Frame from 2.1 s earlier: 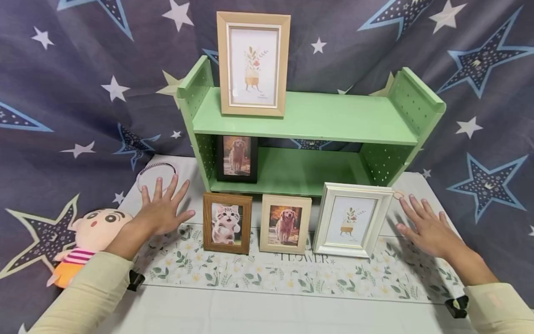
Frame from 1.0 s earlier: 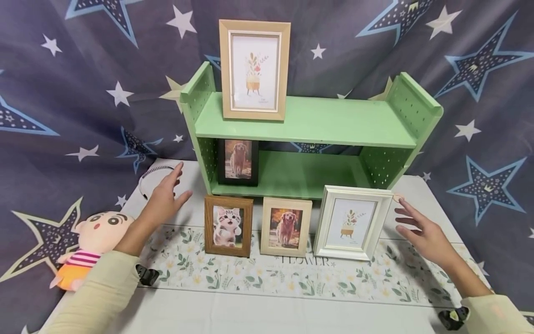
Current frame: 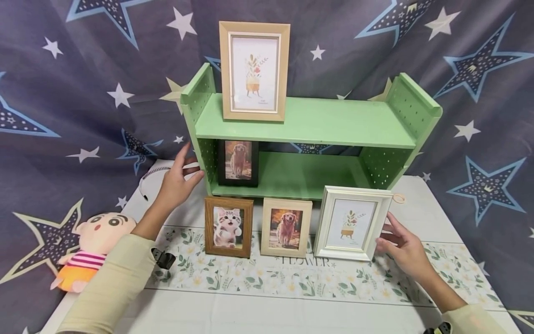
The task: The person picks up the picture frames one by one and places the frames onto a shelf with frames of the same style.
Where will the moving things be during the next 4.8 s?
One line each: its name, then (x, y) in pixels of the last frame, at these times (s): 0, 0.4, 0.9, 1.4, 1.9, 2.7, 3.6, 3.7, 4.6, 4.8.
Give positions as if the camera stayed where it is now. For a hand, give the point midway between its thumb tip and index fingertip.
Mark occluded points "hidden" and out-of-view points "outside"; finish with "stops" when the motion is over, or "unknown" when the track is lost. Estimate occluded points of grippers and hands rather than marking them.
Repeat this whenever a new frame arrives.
white picture frame with plant print: (351, 224) (351, 224) (352, 223) (352, 223) (354, 218) (359, 211) (367, 196) (369, 192) (369, 180) (369, 175)
right hand: (375, 225) (372, 228) (371, 228) (371, 227) (374, 222) (380, 215) (391, 201) (393, 198) (393, 186) (394, 182)

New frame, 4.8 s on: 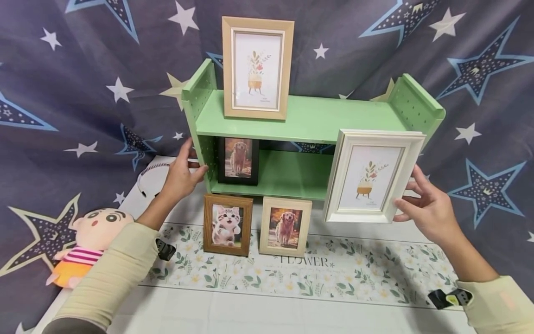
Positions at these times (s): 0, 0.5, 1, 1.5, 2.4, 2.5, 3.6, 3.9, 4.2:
white picture frame with plant print: (370, 176) (377, 164) (386, 150) (395, 130) (398, 97) (396, 94) (373, 80) (365, 78) (361, 75)
right hand: (395, 183) (402, 171) (411, 160) (422, 143) (423, 112) (421, 109) (396, 94) (388, 91) (383, 87)

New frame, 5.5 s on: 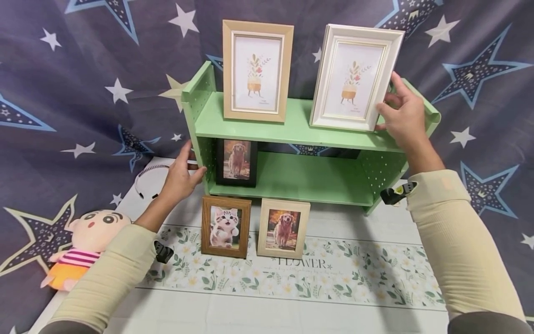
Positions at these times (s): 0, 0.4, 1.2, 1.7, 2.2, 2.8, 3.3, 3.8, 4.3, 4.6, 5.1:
right hand: (376, 89) (374, 89) (380, 99) (395, 109) (386, 128) (365, 152) (350, 176) (337, 189) (326, 204) (320, 212) (308, 217)

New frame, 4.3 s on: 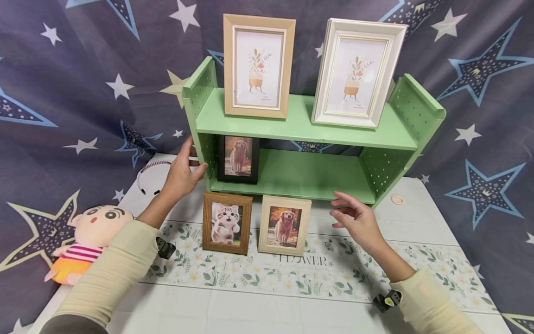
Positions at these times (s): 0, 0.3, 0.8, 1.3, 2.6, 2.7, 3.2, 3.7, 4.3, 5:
small beige frame with dog photo: (284, 225) (284, 225) (284, 225) (284, 225) (283, 225) (283, 225) (286, 222) (289, 215) (293, 204) (293, 192)
right hand: (327, 202) (321, 210) (309, 215) (303, 218) (300, 221) (300, 221) (303, 218) (306, 211) (310, 201) (310, 190)

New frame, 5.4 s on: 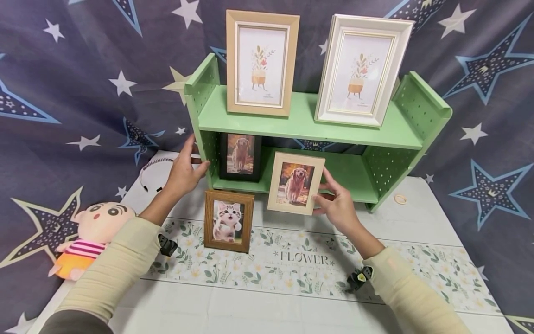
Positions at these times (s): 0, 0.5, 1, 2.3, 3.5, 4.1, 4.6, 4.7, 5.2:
small beige frame with dog photo: (295, 183) (294, 175) (290, 171) (287, 167) stops
right hand: (312, 181) (310, 173) (306, 167) (302, 163) (306, 163) (307, 169) (297, 182) (295, 184) (282, 196)

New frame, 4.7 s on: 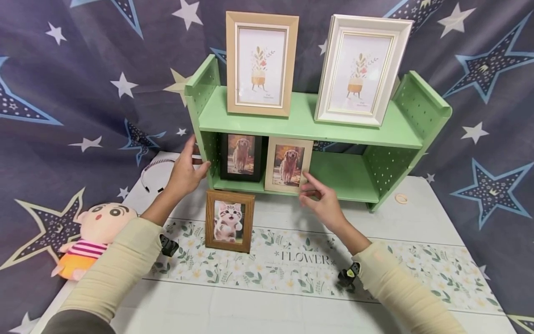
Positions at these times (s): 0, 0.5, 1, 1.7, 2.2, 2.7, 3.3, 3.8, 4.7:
right hand: (296, 184) (282, 196) (267, 207) (255, 214) (250, 216) stops

